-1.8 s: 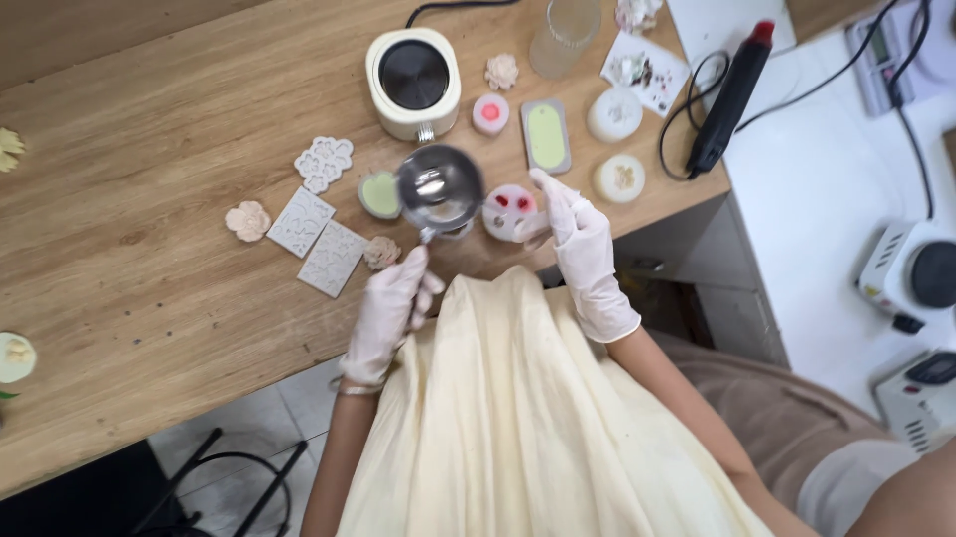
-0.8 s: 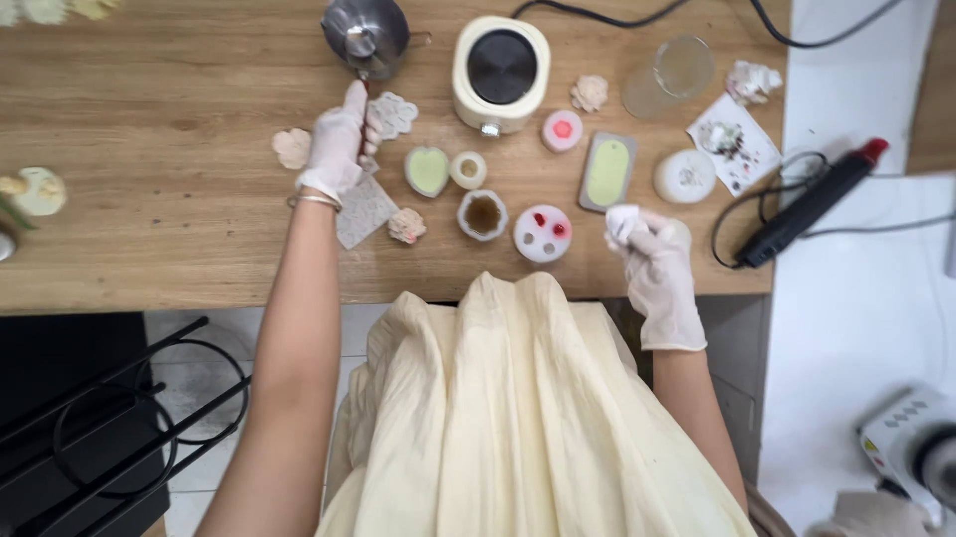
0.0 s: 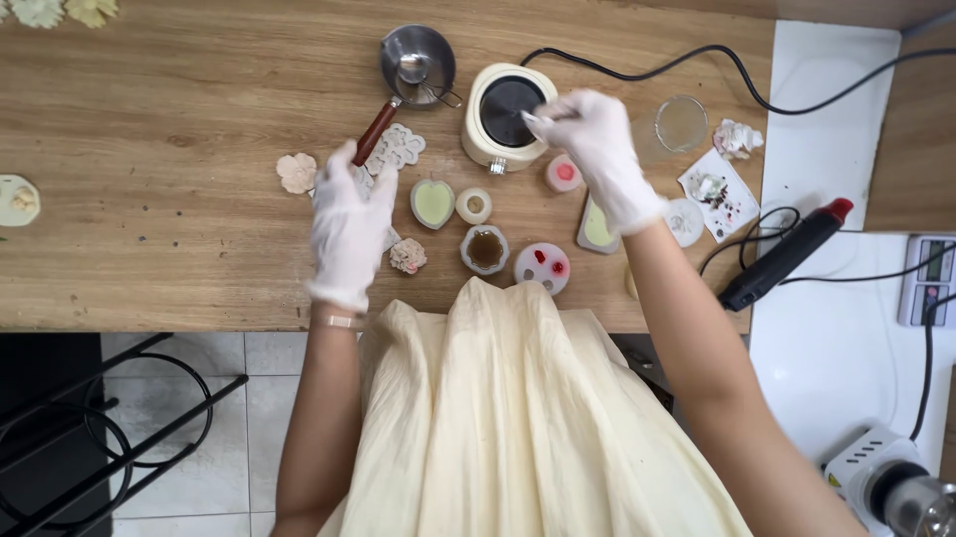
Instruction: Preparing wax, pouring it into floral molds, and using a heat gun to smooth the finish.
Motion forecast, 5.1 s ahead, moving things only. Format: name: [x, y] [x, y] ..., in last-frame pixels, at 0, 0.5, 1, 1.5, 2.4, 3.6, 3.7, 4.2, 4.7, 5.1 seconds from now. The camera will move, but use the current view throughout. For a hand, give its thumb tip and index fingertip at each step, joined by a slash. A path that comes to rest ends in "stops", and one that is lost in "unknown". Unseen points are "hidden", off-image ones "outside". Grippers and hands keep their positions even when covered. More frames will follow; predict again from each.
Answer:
small crumpled white tissue: [536, 122] [517, 100] [522, 90] [520, 82] [632, 257] [558, 125] [491, 84] [497, 136] [626, 275] [603, 268]
left hand: [394, 171]/[345, 143] [295, 269]/[275, 259] [294, 271]/[282, 264] [308, 273]/[294, 266] [505, 182]/[480, 138] [474, 250]/[471, 225] [412, 285]/[409, 264] [376, 315]/[371, 298] [495, 174]/[462, 124] [507, 154]/[463, 94]
right hand: [532, 124]/[538, 118] [526, 126]/[512, 122] [536, 118]/[527, 118] [531, 98]/[525, 99] [637, 254]/[636, 248] [551, 124]/[549, 124] [488, 90]/[494, 78] [507, 123]/[507, 121] [627, 274]/[630, 274] [637, 285]/[643, 275]

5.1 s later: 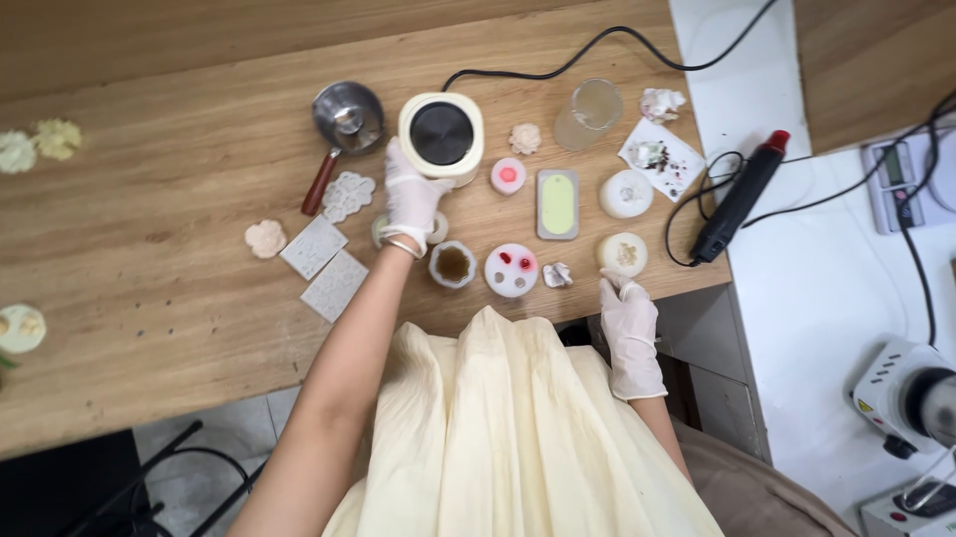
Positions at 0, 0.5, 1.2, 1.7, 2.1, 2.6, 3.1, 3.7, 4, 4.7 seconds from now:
steel melting pot with wooden handle: [347, 119] [347, 119] [347, 119] [361, 102] [407, 88] [433, 92] [460, 89] stops
metal spoon: [353, 122] [353, 122] [353, 122] [365, 110] [404, 96] [433, 97] [455, 87] stops
cream electric hot plate: [441, 137] [490, 99] [524, 68] stops
rectangular white silicone mold: [335, 285] [335, 285] [335, 285] [335, 285] [335, 285] [335, 285] [351, 276] [332, 285] [418, 309] [550, 309]
pink and cream ruffled wax flower: [380, 283] [380, 283] [380, 283] [380, 283] [380, 283] [380, 283] [380, 283] [380, 283] [380, 283] [438, 277]
left hand: [456, 182]/[402, 135] [499, 140]/[445, 90] [362, 170]/[348, 154] [356, 159]/[342, 166] [401, 143]/[386, 152] [416, 165]/[401, 167] [357, 313]/[314, 282] [341, 300]/[322, 300] [389, 314]/[383, 302] [449, 307]/[422, 244]
right hand: [604, 282]/[608, 271] [611, 298]/[615, 286] [595, 299]/[597, 287] [591, 300]/[591, 289] [589, 300]/[590, 288] [581, 304]/[583, 292] [518, 273]/[533, 283] [470, 288]/[477, 287] [457, 296]/[464, 273] [574, 312]/[576, 310]

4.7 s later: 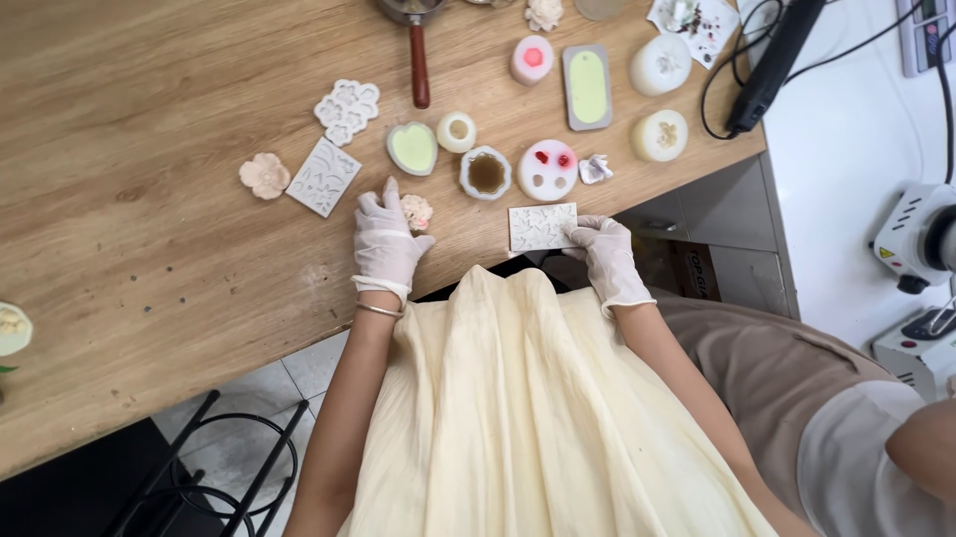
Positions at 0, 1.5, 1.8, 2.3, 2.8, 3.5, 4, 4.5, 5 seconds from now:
steel melting pot with wooden handle: [414, 12] [414, 12] [414, 12] [414, 12] [414, 12] [414, 12] [414, 12] outside outside
rectangular white silicone mold: [542, 227] [614, 167] [621, 168] [598, 163] [585, 165] stops
pink and cream ruffled wax flower: [415, 213] [503, 72] [499, 66] [477, 68] [477, 68] outside outside outside outside
flat peach wax blossom: [264, 176] [264, 176] [264, 176] [264, 176] [256, 153] [387, 206] stops
left hand: [434, 244]/[390, 178] [501, 84]/[486, 52] [499, 100]/[485, 44] [366, 123]/[336, 93] [300, 166]/[237, 134] [414, 218]/[366, 183] [421, 47]/[369, 43] [418, 19]/[402, 44] outside
right hand: [569, 226]/[570, 223] [636, 172]/[639, 167] [638, 166]/[637, 167] [626, 168]/[627, 165] [608, 127]/[613, 117] [420, 2]/outside outside [532, 20]/outside outside

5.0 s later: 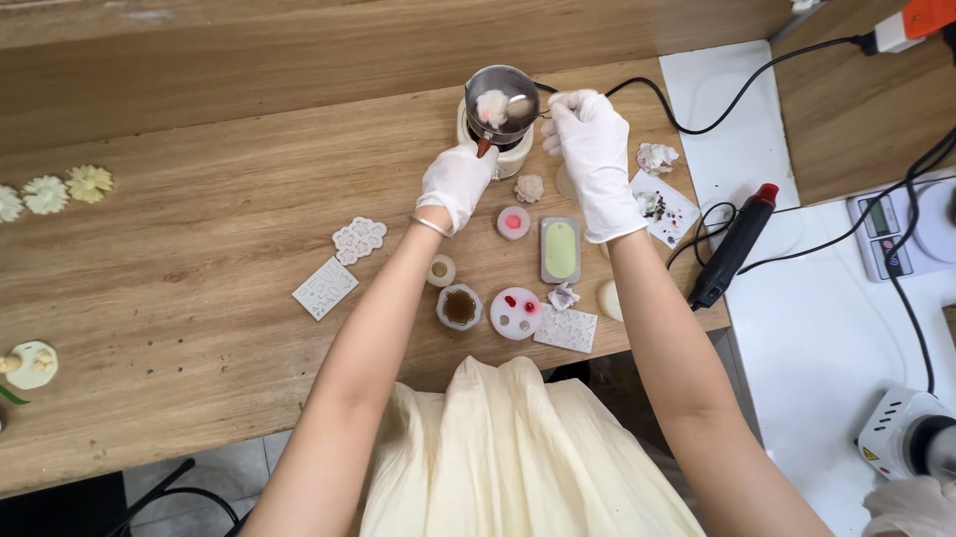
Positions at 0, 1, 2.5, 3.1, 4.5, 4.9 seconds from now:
steel melting pot with wooden handle: [500, 104] [452, 198] stops
metal spoon: [521, 107] hidden hidden hidden hidden [288, 255]
pink and cream ruffled wax flower: [491, 107] [499, 138] hidden hidden hidden hidden
flat peach wax blossom: [370, 345] [370, 345] [524, 361] [515, 364] [57, 341] [33, 310]
left hand: [493, 146]/[484, 163] [379, 378]/[347, 331] [553, 403]/[509, 324] [540, 396]/[500, 337] [91, 351]/[32, 332] outside
right hand: [555, 103]/[550, 102] [575, 301]/[579, 278] [547, 346]/[516, 334] [550, 338]/[525, 332] [349, 400]/[341, 397] [307, 420]/[300, 421]

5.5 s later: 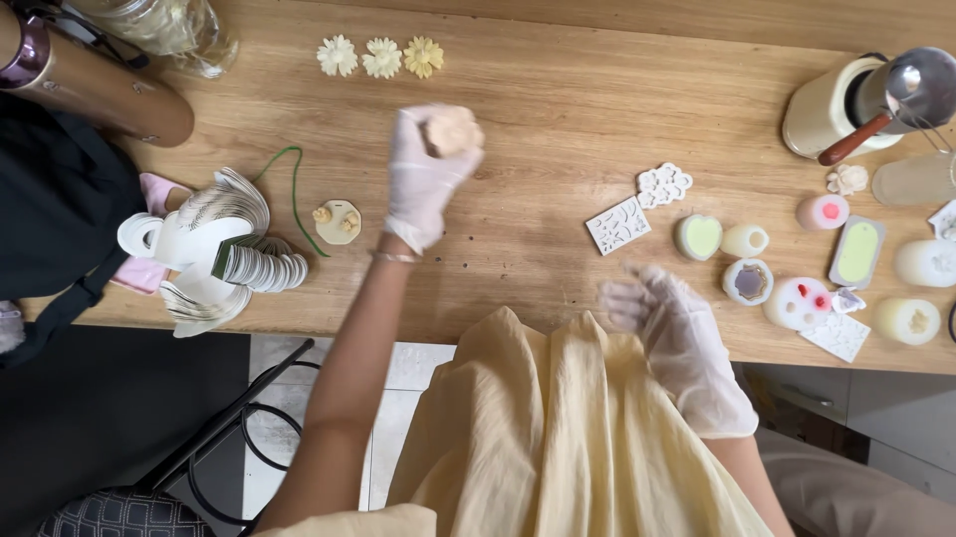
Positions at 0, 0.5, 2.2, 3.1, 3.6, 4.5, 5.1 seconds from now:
metal spoon: [908, 88] [908, 88] [908, 88] [908, 88] [908, 88] [908, 88] outside
flat peach wax blossom: [453, 131] [623, 209] [393, 111] [394, 88] stops
left hand: [485, 153]/[446, 111] [632, 237]/[625, 171] [378, 105]/[378, 113] [539, 264]/[544, 246] [585, 257]/[590, 242] [786, 208]/[774, 157] [746, 248]/[731, 220]
right hand: [651, 271]/[629, 268] [631, 224]/[641, 191] [669, 255]/[651, 250] [837, 396]/[812, 343] outside outside outside

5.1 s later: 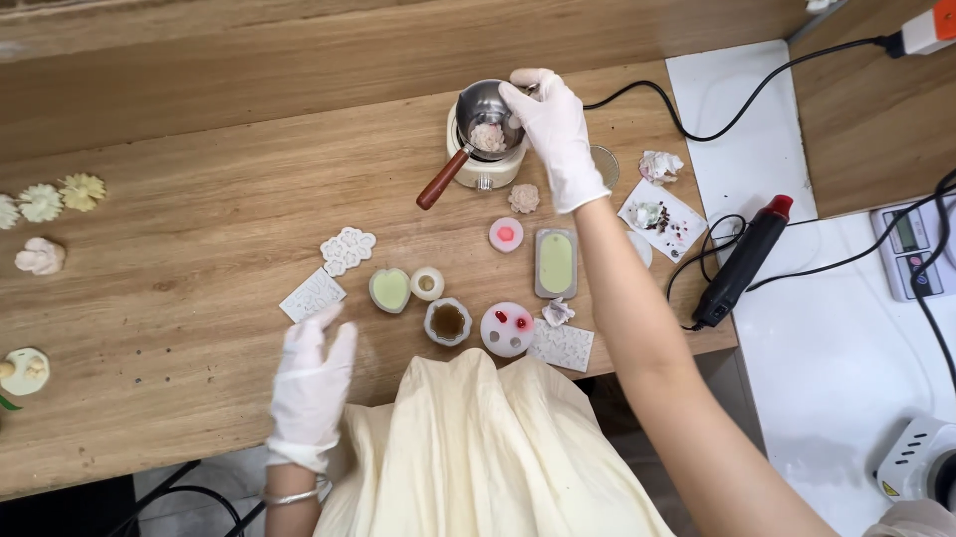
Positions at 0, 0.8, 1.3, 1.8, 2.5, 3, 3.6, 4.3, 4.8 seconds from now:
steel melting pot with wooden handle: [490, 119] [490, 119] [490, 119] [490, 119] [465, 117] [461, 117] [459, 114] [466, 122] [468, 124]
metal spoon: [509, 121] [513, 96] [488, 102] [487, 118] [474, 117] [471, 70] [467, 86] [472, 93] [479, 94]
pink and cream ruffled wax flower: [487, 137] [487, 137] [484, 130] [485, 136] [468, 134] [466, 128] [460, 121] [467, 130] [469, 132]
left hand: [353, 334]/[335, 310] [382, 321]/[372, 298] [382, 323]/[372, 302] [381, 321]/[371, 303] [442, 160]/[465, 192] [436, 154]/[453, 186] [441, 128]/[427, 156] [447, 130]/[431, 157] [451, 136]/[435, 166]
right hand: [505, 88]/[516, 81] [546, 96]/[520, 70] [527, 104]/[501, 104] [517, 121]/[505, 122] [481, 107]/[482, 102] [497, 70]/[491, 59] [501, 100]/[490, 91] [508, 82]/[503, 69] [506, 104]/[498, 97]

